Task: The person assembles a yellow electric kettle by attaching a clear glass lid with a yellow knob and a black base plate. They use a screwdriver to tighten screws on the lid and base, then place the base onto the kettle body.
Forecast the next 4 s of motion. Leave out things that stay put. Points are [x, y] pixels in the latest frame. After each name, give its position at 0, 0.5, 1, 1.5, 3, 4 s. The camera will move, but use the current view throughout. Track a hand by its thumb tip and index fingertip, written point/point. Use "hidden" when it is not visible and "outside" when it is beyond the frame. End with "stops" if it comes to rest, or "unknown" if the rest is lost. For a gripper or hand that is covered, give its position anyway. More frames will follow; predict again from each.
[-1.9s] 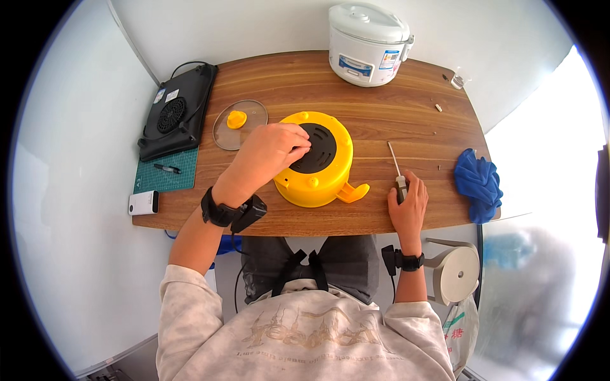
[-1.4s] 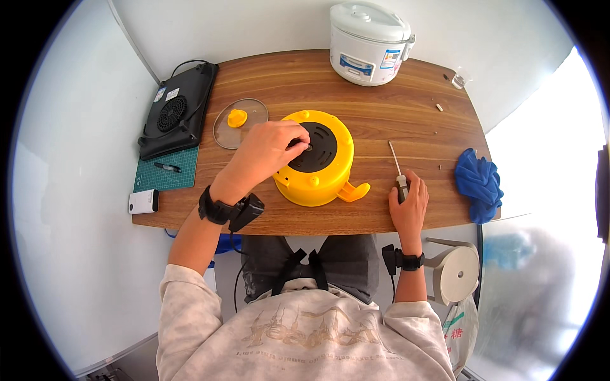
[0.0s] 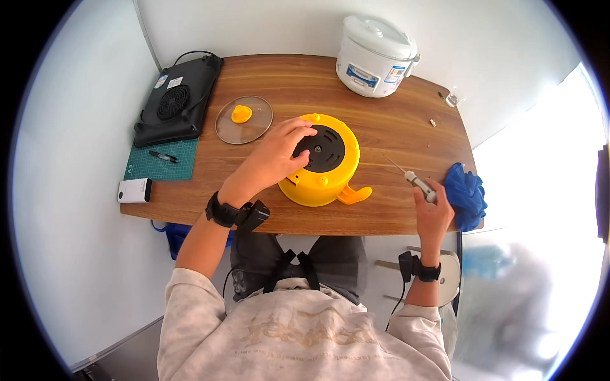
gray and white screwdriver: [413, 178] [374, 118] [352, 112] [348, 112] [332, 109] [337, 105]
left hand: [307, 153]/[315, 134] [318, 159]/[321, 136] [318, 158]/[323, 141] [319, 160]/[320, 145] [317, 158]/[319, 138] [337, 125]/[332, 120]
right hand: [421, 189]/[430, 182] [397, 111]/[398, 95] [371, 100]/[369, 83] [365, 97]/[363, 80] [309, 81]/[360, 89] [359, 84]/[350, 68]

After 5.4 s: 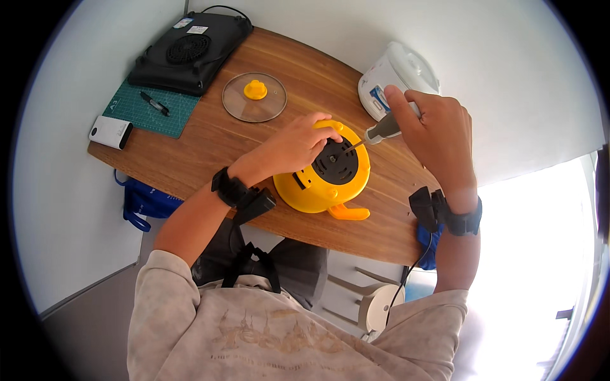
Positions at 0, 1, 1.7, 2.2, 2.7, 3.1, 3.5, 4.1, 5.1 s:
right hand: [395, 100]/[413, 117] [395, 95]/[408, 103] [396, 109]/[411, 115] [397, 111]/[398, 93] [390, 117]/[405, 115] [384, 120]/[393, 100] [389, 119]/[398, 109] [402, 112]/[394, 92] [398, 116]/[400, 98]

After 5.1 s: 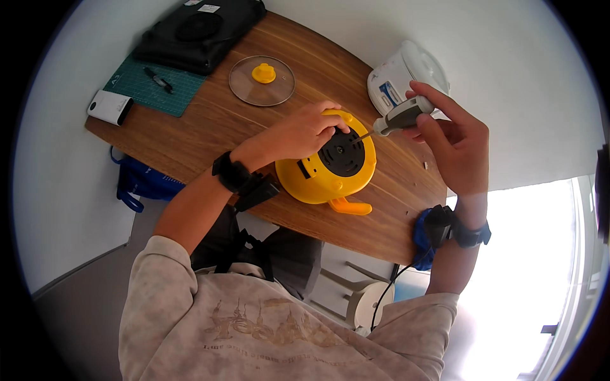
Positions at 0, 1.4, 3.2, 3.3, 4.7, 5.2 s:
right hand: [413, 113]/[416, 95] [401, 90]/[419, 96] [404, 105]/[422, 119] [402, 100]/[424, 120] [410, 110]/[417, 101] [398, 89]/[421, 107]

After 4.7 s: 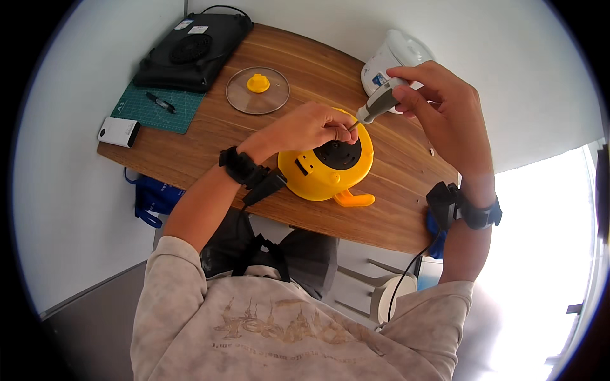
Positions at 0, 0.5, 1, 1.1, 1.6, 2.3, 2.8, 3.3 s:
right hand: [387, 93]/[395, 84] [374, 76]/[403, 90] [391, 97]/[391, 81] [381, 93]/[393, 86] [370, 77]/[391, 85] [391, 80]/[390, 73] [373, 82]/[401, 92] [374, 91]/[404, 96]

